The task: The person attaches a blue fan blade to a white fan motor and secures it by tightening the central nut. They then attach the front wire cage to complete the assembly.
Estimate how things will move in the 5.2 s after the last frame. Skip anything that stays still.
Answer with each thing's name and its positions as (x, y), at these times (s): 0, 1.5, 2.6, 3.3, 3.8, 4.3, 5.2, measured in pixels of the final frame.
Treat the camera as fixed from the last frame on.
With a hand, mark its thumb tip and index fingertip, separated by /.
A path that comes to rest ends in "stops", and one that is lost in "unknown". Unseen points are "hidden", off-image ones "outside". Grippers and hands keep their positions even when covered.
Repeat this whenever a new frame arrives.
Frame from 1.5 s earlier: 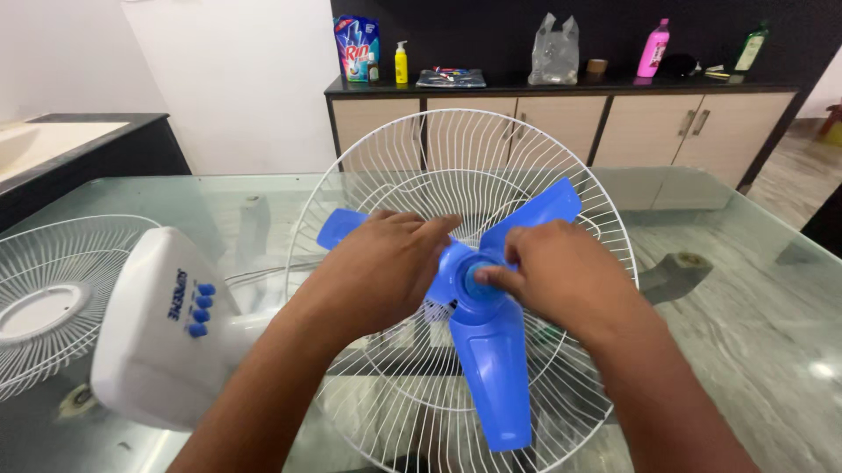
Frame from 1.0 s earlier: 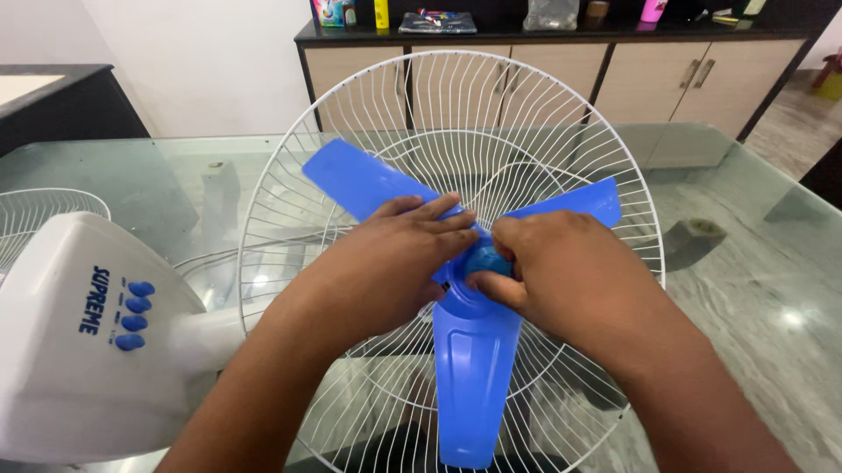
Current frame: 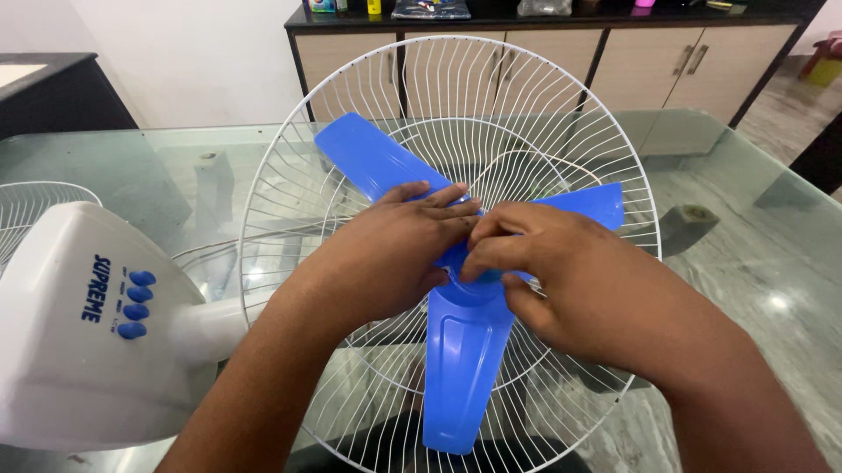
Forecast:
blue three-blade fan propeller: (474, 279) (463, 270) (466, 273) (468, 267) (473, 261) (472, 257) (469, 267)
round blue blade nut: (484, 265) hidden (473, 260) (481, 251) (482, 247) hidden hidden
left hand: (440, 281)/(477, 232) (444, 277)/(480, 191) (447, 277)/(480, 202) (442, 280)/(483, 178) (452, 273)/(485, 186) (453, 281)/(481, 196) (448, 281)/(478, 223)
right hand: (497, 295)/(477, 277) (485, 293)/(479, 281) (479, 292)/(470, 261) (477, 281)/(496, 253) (489, 287)/(465, 275) (484, 313)/(470, 307) (477, 334)/(463, 330)

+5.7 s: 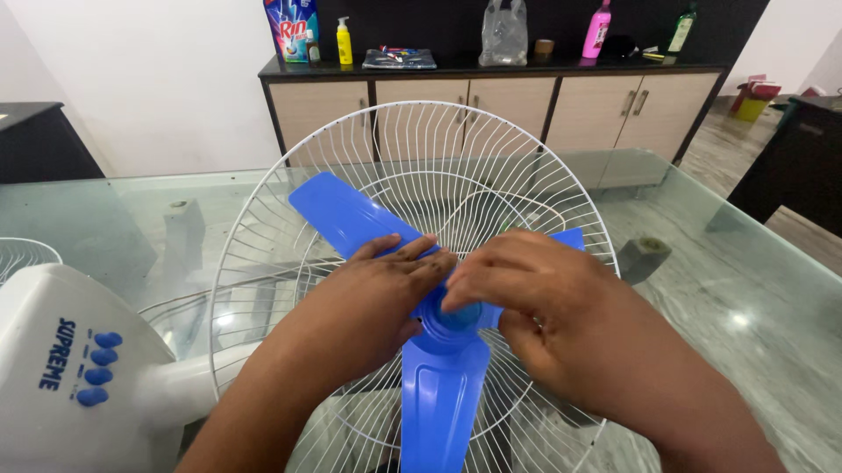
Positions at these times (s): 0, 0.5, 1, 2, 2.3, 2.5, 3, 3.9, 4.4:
blue three-blade fan propeller: (445, 315) (449, 314) (452, 305) (444, 302) (444, 305) (440, 305) (430, 309) (426, 316) (426, 320)
left hand: (417, 331)/(452, 272) (442, 336)/(449, 303) (456, 336)/(453, 291) (435, 328)/(424, 329) (403, 307)/(432, 274) (415, 329)/(431, 245) (413, 355)/(422, 261) (415, 371)/(426, 263) (416, 373)/(427, 262)
right hand: (503, 326)/(460, 310) (499, 310)/(485, 266) (508, 342)/(504, 318) (455, 334)/(455, 276) (470, 313)/(456, 268) (459, 330)/(470, 292) (460, 326)/(463, 310) (454, 352)/(432, 330) (440, 330)/(442, 305)

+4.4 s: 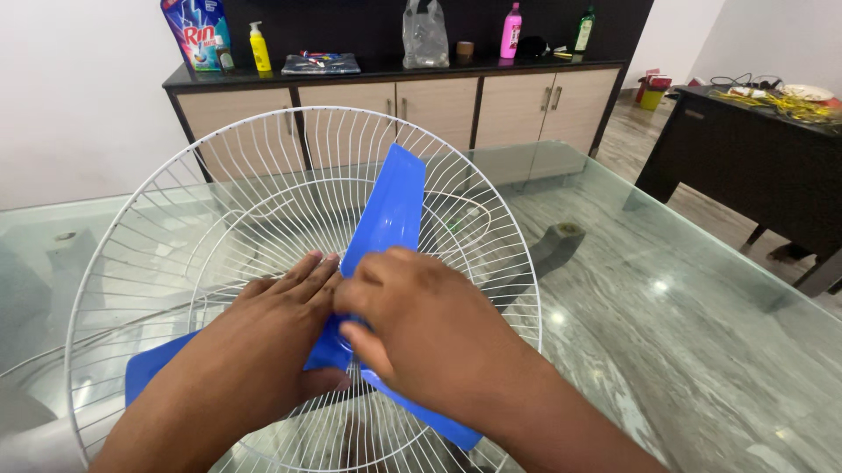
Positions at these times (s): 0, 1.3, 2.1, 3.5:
blue three-blade fan propeller: (350, 328) (353, 322) (364, 322) (297, 252)
round blue blade nut: hidden (357, 326) (374, 317) (293, 227)
white table fan body with rear cage: (72, 443) (72, 443) (72, 443) (79, 427)
left hand: (345, 385)/(345, 270) (346, 377)/(347, 274) (352, 386)/(347, 269) outside
right hand: (354, 339)/(356, 313) (360, 360)/(344, 323) (388, 325)/(392, 312) outside

